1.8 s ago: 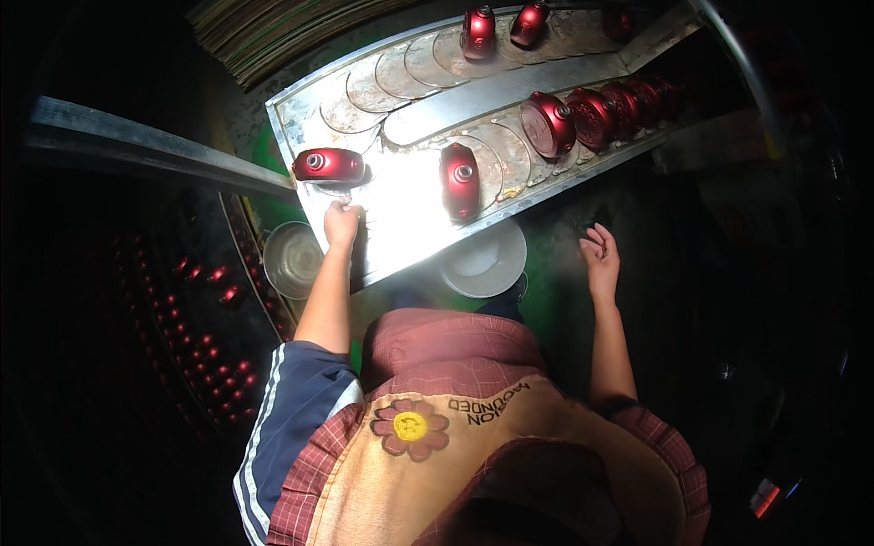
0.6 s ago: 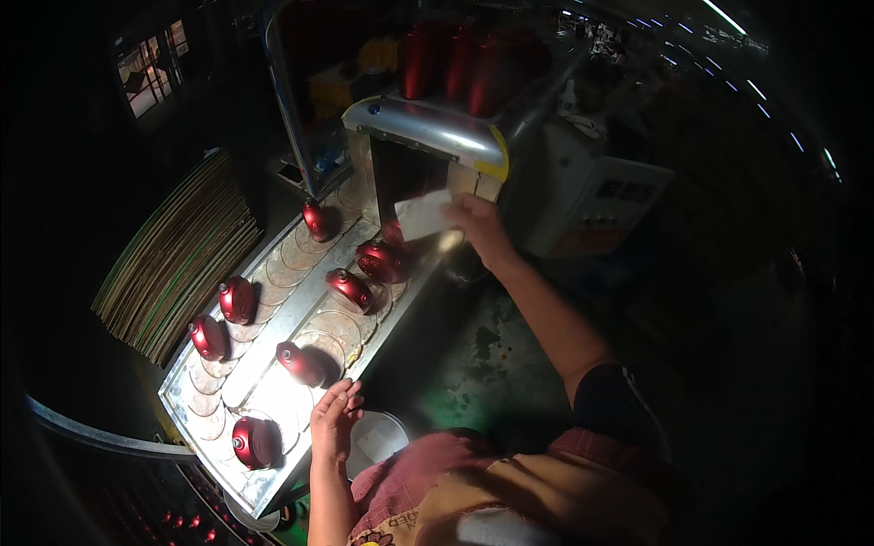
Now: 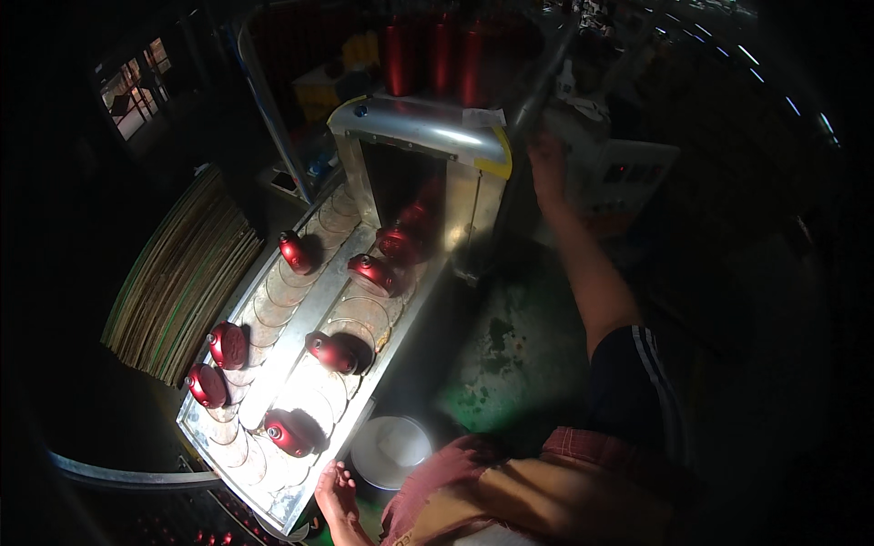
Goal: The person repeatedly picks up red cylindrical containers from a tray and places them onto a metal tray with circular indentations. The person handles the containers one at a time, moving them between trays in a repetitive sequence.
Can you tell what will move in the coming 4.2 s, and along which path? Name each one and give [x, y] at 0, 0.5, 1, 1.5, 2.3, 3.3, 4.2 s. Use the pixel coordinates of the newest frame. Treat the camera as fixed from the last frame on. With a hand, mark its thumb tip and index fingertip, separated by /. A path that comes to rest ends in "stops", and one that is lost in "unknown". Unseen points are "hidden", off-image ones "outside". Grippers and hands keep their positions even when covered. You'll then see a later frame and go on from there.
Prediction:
red round bottle: hidden hidden hidden outside outside [230, 545] outside
left hand: [330, 467]/[333, 461] [330, 484]/[335, 475] outside outside outside outside outside
right hand: [522, 148]/[528, 136] [554, 381]/[554, 367] [376, 490]/[373, 485] outside outside [230, 542]/[232, 544] outside/[257, 545]

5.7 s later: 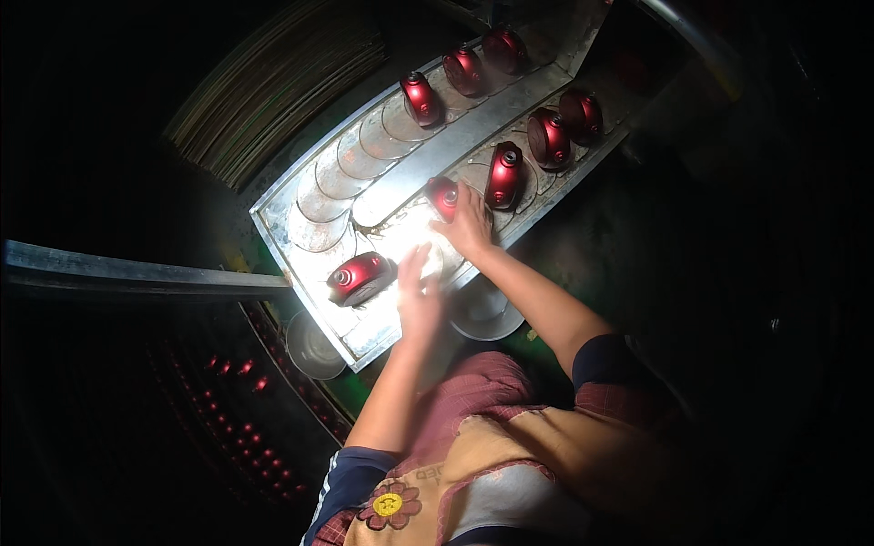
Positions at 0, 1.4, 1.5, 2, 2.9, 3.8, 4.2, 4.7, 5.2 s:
red round bottle: [270, 446] [270, 446] [270, 448] [273, 441] [227, 386] [342, 365] [488, 181] [506, 148] [545, 140]
red round bottle: [300, 478] [300, 478] [300, 477] [313, 480] [228, 424] [248, 426] [317, 359] [459, 179] [503, 154]
red round bottle: hidden hidden hidden hidden hidden [295, 237] [295, 237] [295, 237] [422, 222]
left hand: [429, 282]/[426, 247] [319, 485]/[313, 489] [306, 474]/[300, 479] [317, 479]/[309, 481] [225, 431]/[223, 408] [239, 424]/[248, 406] [291, 367]/[280, 326] [490, 203]/[474, 165] [481, 248]/[469, 211]
right hand: [435, 225]/[459, 182] [284, 458]/[275, 459] [280, 453]/[270, 454] [278, 448]/[273, 444] [221, 391]/[217, 386] [337, 358]/[331, 340] [483, 186]/[483, 164] [502, 163]/[498, 137] [492, 173]/[520, 141]

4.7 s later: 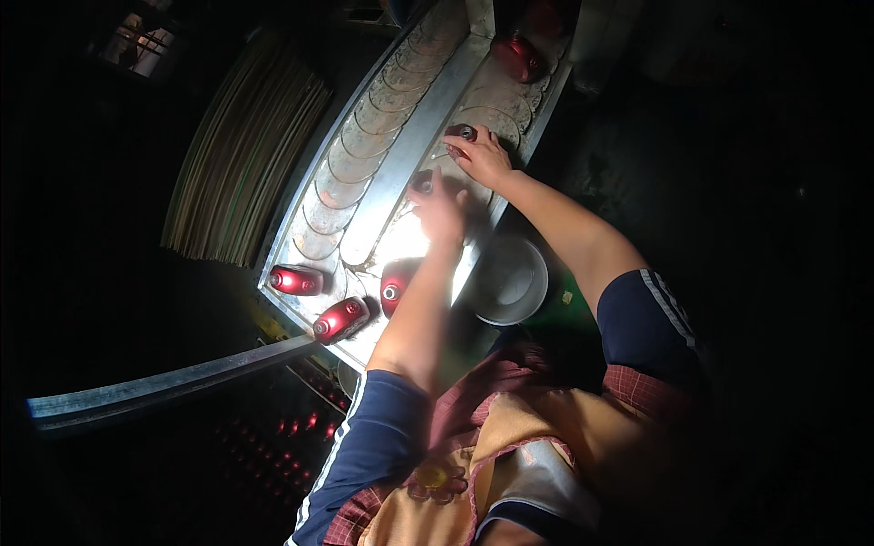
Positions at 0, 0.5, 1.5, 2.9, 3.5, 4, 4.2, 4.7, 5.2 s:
red round bottle: [462, 139] [491, 117] hidden hidden hidden hidden hidden hidden hidden
red round bottle: [426, 188] [458, 148] hidden hidden hidden hidden hidden hidden hidden
red round bottle: [340, 463] [340, 463] [340, 463] [318, 467] [289, 418] [293, 423] [347, 413] [433, 230] [452, 158]
red round bottle: [384, 495] [384, 495] [384, 495] [357, 500] [299, 451] [299, 452] [327, 448] [378, 323] [420, 211]
red round bottle: [397, 288] [416, 235] hidden hidden hidden hidden hidden hidden hidden
left hand: [465, 198]/[435, 170] [462, 248]/[439, 219] [395, 499]/[388, 498] [369, 510]/[361, 499] [301, 455]/[297, 435] [300, 449]/[296, 431] [324, 453]/[327, 436] [376, 329]/[349, 307] [460, 222]/[429, 189]
right hand: [462, 155]/[447, 133] [456, 169]/[470, 129] [349, 451]/[329, 452] [313, 466]/[313, 448] [286, 416]/[280, 418] [290, 410]/[286, 421] [344, 397]/[339, 392] [436, 237]/[424, 214] [452, 184]/[434, 158]

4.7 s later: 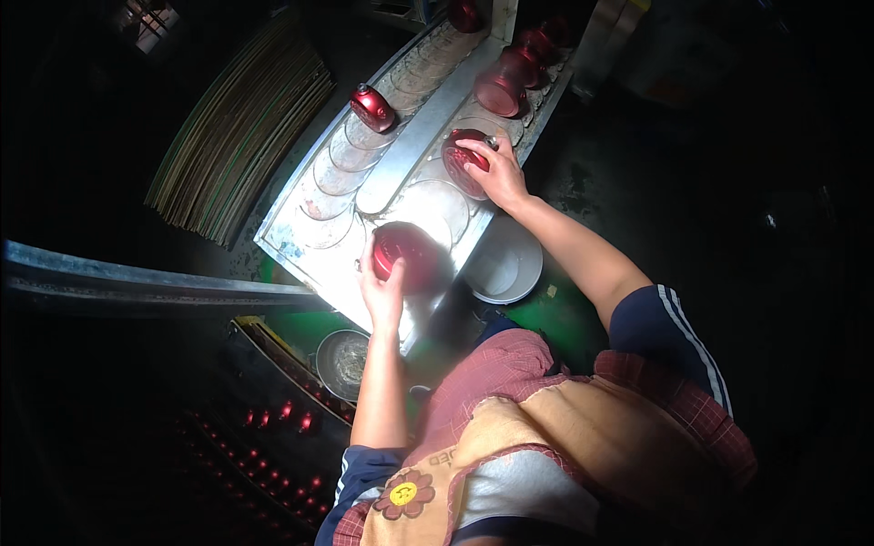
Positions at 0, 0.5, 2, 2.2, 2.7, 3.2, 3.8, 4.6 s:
red round bottle: [468, 161] [496, 94] hidden hidden hidden hidden hidden hidden
red round bottle: [403, 255] [451, 151] hidden hidden hidden hidden hidden hidden
pair of red round bottles: [257, 419] [257, 419] [257, 419] [261, 426] [264, 419] [262, 423] [301, 451] [544, 170]
pair of red round bottles: [296, 416] [296, 416] [296, 416] [300, 417] [295, 413] [292, 438] [343, 500] [408, 425]
left hand: [397, 266]/[367, 243] [481, 173]/[455, 139] [322, 446]/[317, 444] [315, 414]/[310, 411] [294, 405]/[295, 404] [306, 434]/[299, 434] [342, 508]/[340, 508] [402, 436]/[398, 434]
right hand: [467, 172]/[460, 146] [476, 138]/[463, 112] [282, 428]/[273, 422] [272, 423]/[262, 421] [258, 420]/[251, 409] [260, 422]/[257, 418] [303, 457]/[295, 449] [542, 140]/[540, 129]

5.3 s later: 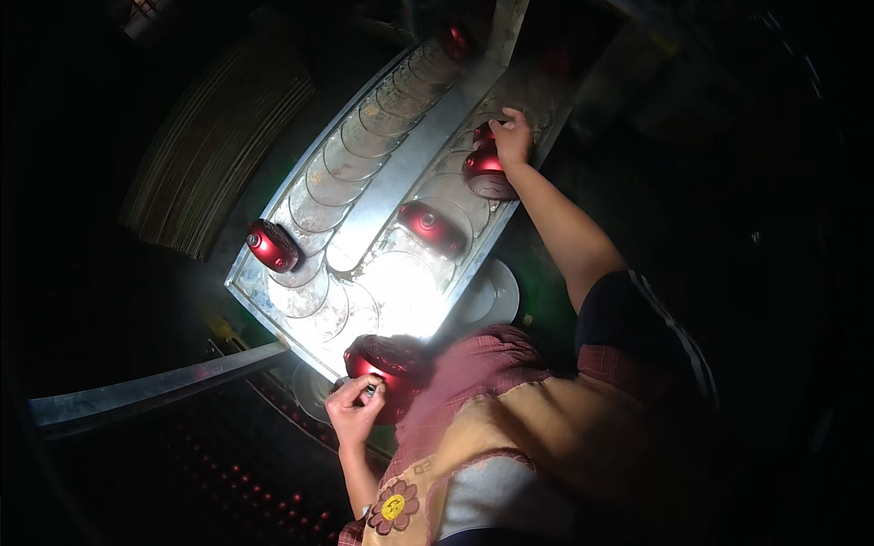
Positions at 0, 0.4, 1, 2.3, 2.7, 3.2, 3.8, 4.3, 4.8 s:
pair of red round bottles: [492, 161] [504, 130] [523, 107] hidden hidden hidden hidden hidden hidden
pair of red round bottles: [385, 371] [417, 259] [449, 225] hidden hidden hidden hidden hidden hidden
red round bottle: [317, 482] [317, 482] [317, 482] [317, 482] [317, 482] [317, 482] [311, 483] [303, 480] [263, 491]
red round bottle: [343, 499] [343, 499] [343, 499] [343, 499] [343, 499] [343, 499] [347, 495] [332, 504] [283, 493]
red round bottle: [432, 228] [432, 228] [470, 158] hidden hidden hidden hidden hidden hidden
left hand: [381, 386]/[377, 380] [426, 262]/[427, 252] [444, 228]/[443, 211] [477, 392]/[476, 382] [440, 476]/[433, 471] [366, 505]/[356, 509] [352, 489]/[343, 497] [334, 519]/[325, 505] [286, 499]/[276, 477]
right hand: [487, 121]/[498, 114] [500, 118]/[515, 103] [473, 174]/[489, 144] [497, 337]/[487, 316] [419, 430]/[407, 430] [348, 495]/[334, 498] [319, 474]/[308, 475] [308, 457]/[307, 452] [276, 446]/[269, 462]

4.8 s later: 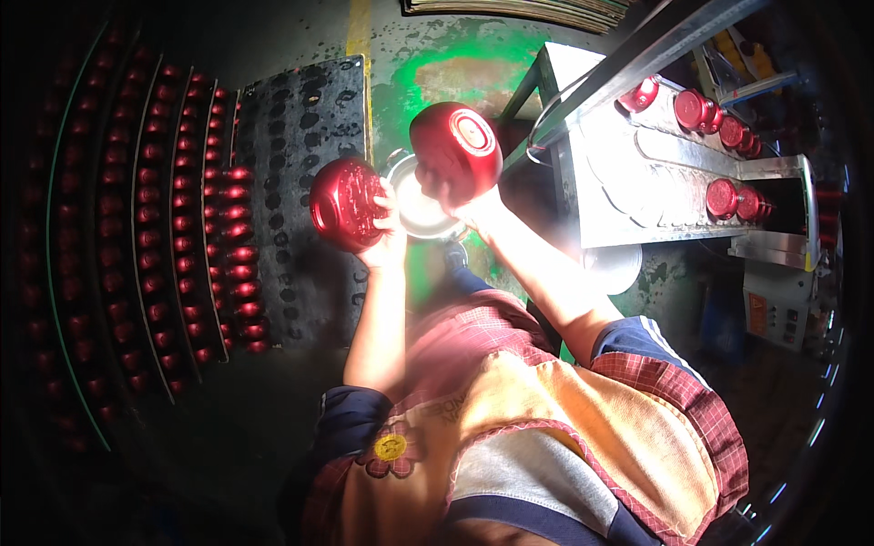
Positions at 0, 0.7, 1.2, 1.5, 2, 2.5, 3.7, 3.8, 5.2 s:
red round bottle: [456, 150] [663, 237] [753, 203] [755, 195] [774, 204] [774, 204] hidden hidden hidden
red round bottle: [350, 205] [416, 234] [685, 183] [692, 174] [698, 175] [701, 190] hidden hidden hidden
red round bottle: hidden [617, 122] [617, 122] [617, 122] [617, 122] [642, 182] hidden hidden hidden
red round bottle: [259, 328] [259, 328] [259, 328] [259, 328] [259, 328] [259, 328] [259, 328] [259, 328] [397, 233]
red round bottle: [263, 344] [263, 344] [263, 344] [263, 344] [263, 344] [263, 344] [263, 344] [263, 344] [328, 275]
left hand: [334, 217]/[364, 177] [401, 240]/[402, 217] [688, 195]/[692, 168] [696, 202]/[707, 180] [693, 185]/[699, 167] [659, 191]/[660, 178] [307, 382]/[302, 375] [300, 385]/[295, 375] [307, 284]/[323, 262]
right hand: [469, 142]/[428, 145] [653, 229]/[637, 211] [708, 188]/[716, 179] [705, 181]/[715, 168] [698, 174]/[708, 172] [702, 187]/[716, 186] [314, 308]/[292, 305] [303, 311]/[282, 310] [403, 205]/[390, 205]

